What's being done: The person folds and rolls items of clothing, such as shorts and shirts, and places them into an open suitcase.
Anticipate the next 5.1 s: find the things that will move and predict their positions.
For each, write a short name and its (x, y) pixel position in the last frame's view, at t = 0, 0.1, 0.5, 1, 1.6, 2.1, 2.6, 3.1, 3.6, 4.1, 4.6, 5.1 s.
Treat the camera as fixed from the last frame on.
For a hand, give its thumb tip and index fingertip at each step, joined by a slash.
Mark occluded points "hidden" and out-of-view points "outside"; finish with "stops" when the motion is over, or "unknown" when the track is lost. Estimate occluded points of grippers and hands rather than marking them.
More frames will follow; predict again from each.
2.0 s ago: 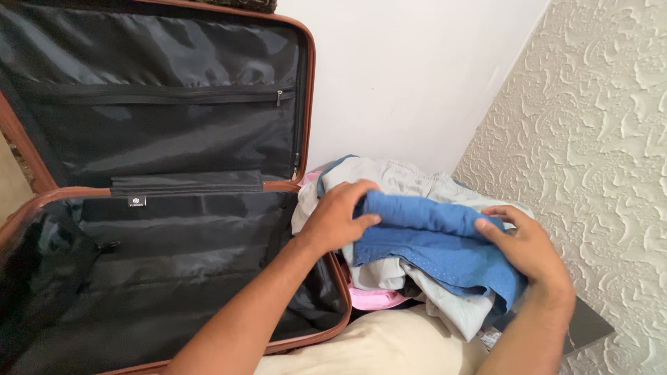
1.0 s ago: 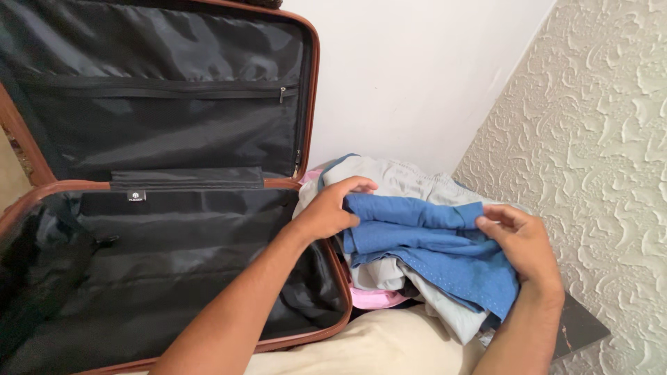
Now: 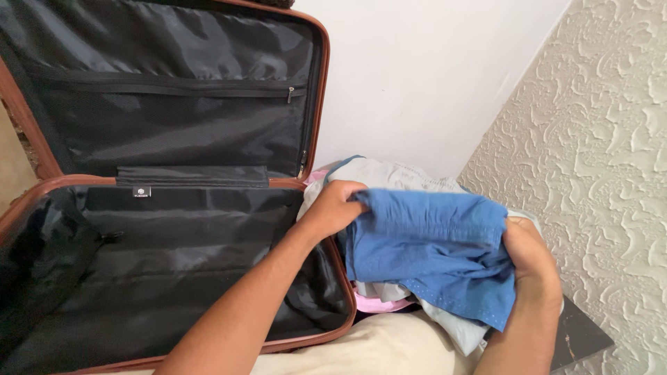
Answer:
blue shorts with red drawstring: (438, 245) (438, 238) (425, 245) (420, 255) (450, 216) (453, 246) (455, 218) (435, 224) (438, 223) (439, 226) (432, 229) (432, 229)
left hand: (374, 211)/(383, 202) (378, 192)/(381, 187) (363, 189)/(373, 208) (387, 212)/(388, 201) (333, 142)/(336, 141) (343, 162)/(339, 167) (337, 159)/(321, 131) (344, 209)/(328, 184) (342, 220)/(320, 182) (355, 250)/(338, 244) (342, 188)/(327, 191) (221, 161)/(200, 152)
right hand: (496, 219)/(484, 223) (488, 218)/(472, 220) (480, 203)/(492, 224) (383, 203)/(391, 215) (582, 217)/(579, 215) (567, 216)/(566, 231) (567, 226)/(583, 211) (452, 274)/(482, 239) (452, 277)/(479, 241) (448, 275)/(475, 244) (448, 245)/(472, 213) (280, 177)/(291, 132)

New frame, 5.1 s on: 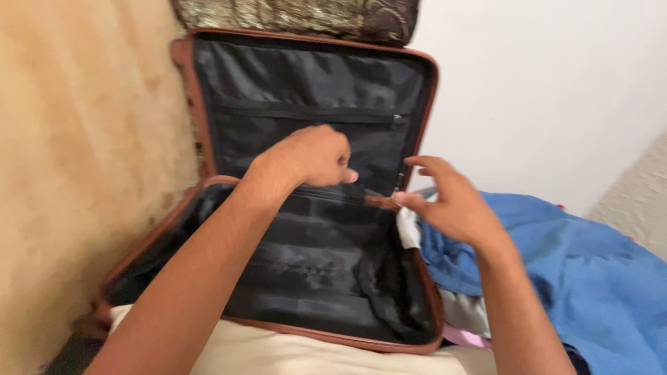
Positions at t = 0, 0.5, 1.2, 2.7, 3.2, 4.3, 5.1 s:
blue shorts with red drawstring: (558, 266) (558, 266) (558, 266) (573, 291) (584, 301) (538, 287) (509, 289)
left hand: (351, 179)/(336, 171) (263, 258)/(251, 247) (267, 271)/(255, 258) (476, 216)/(470, 222) (499, 282)/(523, 268) (508, 253)/(505, 255) (499, 236)/(493, 231)
right hand: (398, 198)/(411, 160) (299, 262)/(307, 223) (307, 282)/(309, 244) outside outside (543, 247)/(540, 233) (480, 254)/(509, 237)

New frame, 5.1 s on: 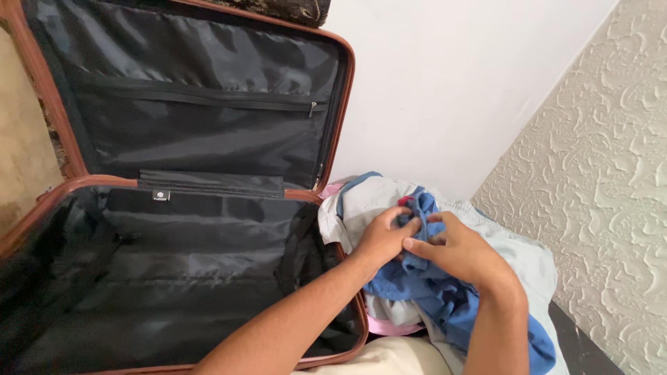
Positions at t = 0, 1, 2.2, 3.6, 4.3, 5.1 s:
blue shorts with red drawstring: (432, 276) (453, 266) (445, 262) (461, 257) (472, 269) (443, 238)
left hand: (419, 222)/(412, 217) (353, 173)/(347, 166) (367, 185)/(361, 193) (418, 204)/(420, 213) (445, 247)/(436, 218) (400, 162)/(392, 135)
right hand: (404, 244)/(427, 223) (546, 253)/(558, 248) (551, 232)/(546, 233) (494, 221)/(500, 198) (514, 266)/(503, 237) (498, 197)/(497, 173)

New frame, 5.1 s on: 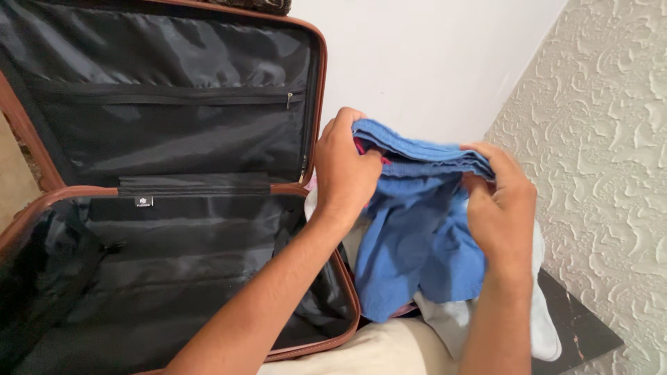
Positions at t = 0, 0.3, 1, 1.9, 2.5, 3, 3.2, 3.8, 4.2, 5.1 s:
blue shorts with red drawstring: (422, 219) (423, 221) (496, 99) (411, 195) (410, 196) (409, 201) (408, 204) (410, 204) (407, 207) (413, 213)
left hand: (372, 146)/(361, 119) (363, 171)/(360, 184) (411, 143)/(432, 86) (365, 237)/(384, 220) (386, 218)/(395, 207) (380, 236)/(378, 235) (369, 253)/(382, 236) (381, 220)/(384, 216) (365, 249)/(369, 234) (378, 230)/(380, 215)
right hand: (472, 173)/(469, 149) (486, 191)/(469, 194) (481, 178)/(492, 154) (458, 238)/(451, 228) (469, 226)/(466, 229) (446, 243)/(445, 236) (455, 257)/(439, 241) (460, 233)/(454, 231) (440, 249)/(440, 238) (466, 226)/(467, 220)

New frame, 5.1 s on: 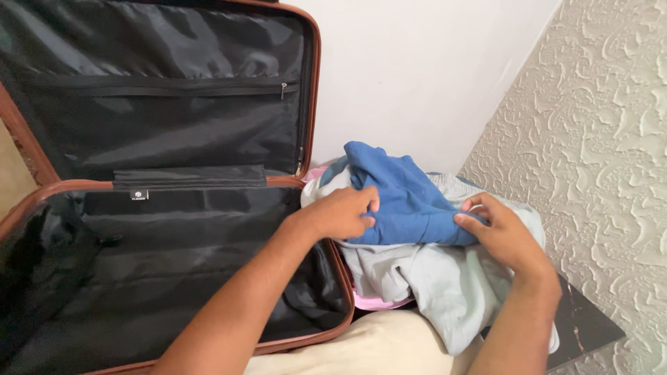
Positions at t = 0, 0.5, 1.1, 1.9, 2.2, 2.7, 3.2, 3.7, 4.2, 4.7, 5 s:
blue shorts with red drawstring: (406, 206) (403, 206) (401, 209) (399, 203) (405, 209) (397, 204) (403, 221) (406, 199) (374, 184) (344, 162) (297, 157)
left hand: (371, 223)/(373, 208) (363, 249)/(365, 230) (365, 223)/(364, 208) (360, 233)/(369, 210) (360, 215)/(359, 201) (388, 177)/(375, 166) (373, 180)/(353, 146) (389, 161)/(409, 169) (374, 144)/(374, 135) (332, 114)/(333, 100) (285, 105)/(290, 99)
right hand: (460, 218)/(460, 212) (448, 246)/(435, 223) (453, 220)/(449, 212) (439, 230)/(435, 207) (447, 220)/(439, 211) (395, 222)/(403, 201) (409, 196)/(416, 195) (401, 172)/(395, 172) (374, 180)/(376, 178) (333, 205)/(332, 172) (274, 211)/(280, 168)

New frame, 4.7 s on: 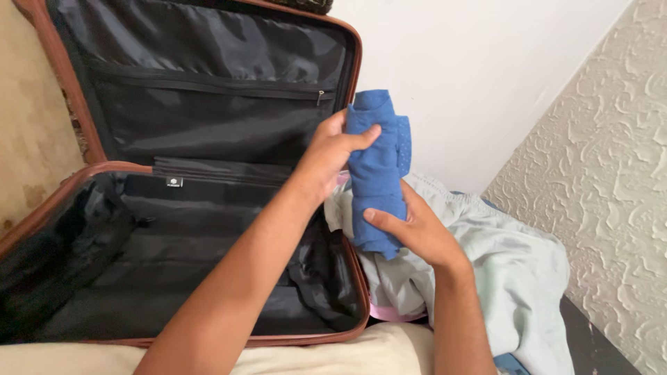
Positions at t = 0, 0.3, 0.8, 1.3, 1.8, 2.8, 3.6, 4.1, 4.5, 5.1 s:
blue shorts with red drawstring: (377, 172) (332, 163) (170, 203) (116, 223) (73, 246) (102, 235) stops
light grey shorts: (479, 250) (479, 250) (479, 250) (479, 250) (479, 250) (479, 250) (463, 256) (456, 252) (462, 252) (432, 249)
left hand: (378, 126)/(379, 112) (334, 113)/(338, 107) (168, 159)/(164, 158) (81, 195)/(69, 180) (128, 219)/(120, 197) (197, 140)/(192, 144) (403, 200)/(388, 185) (383, 182)/(372, 186) (417, 211)/(417, 204) (404, 234)/(409, 204)
right hand: (370, 213)/(371, 181) (316, 212)/(323, 172) (122, 232)/(134, 223) (31, 269)/(68, 262) (43, 265)/(57, 241) (171, 223)/(165, 218) (550, 257)/(608, 272) (568, 256)/(573, 272) (572, 248)/(573, 248) (426, 213)/(441, 202)

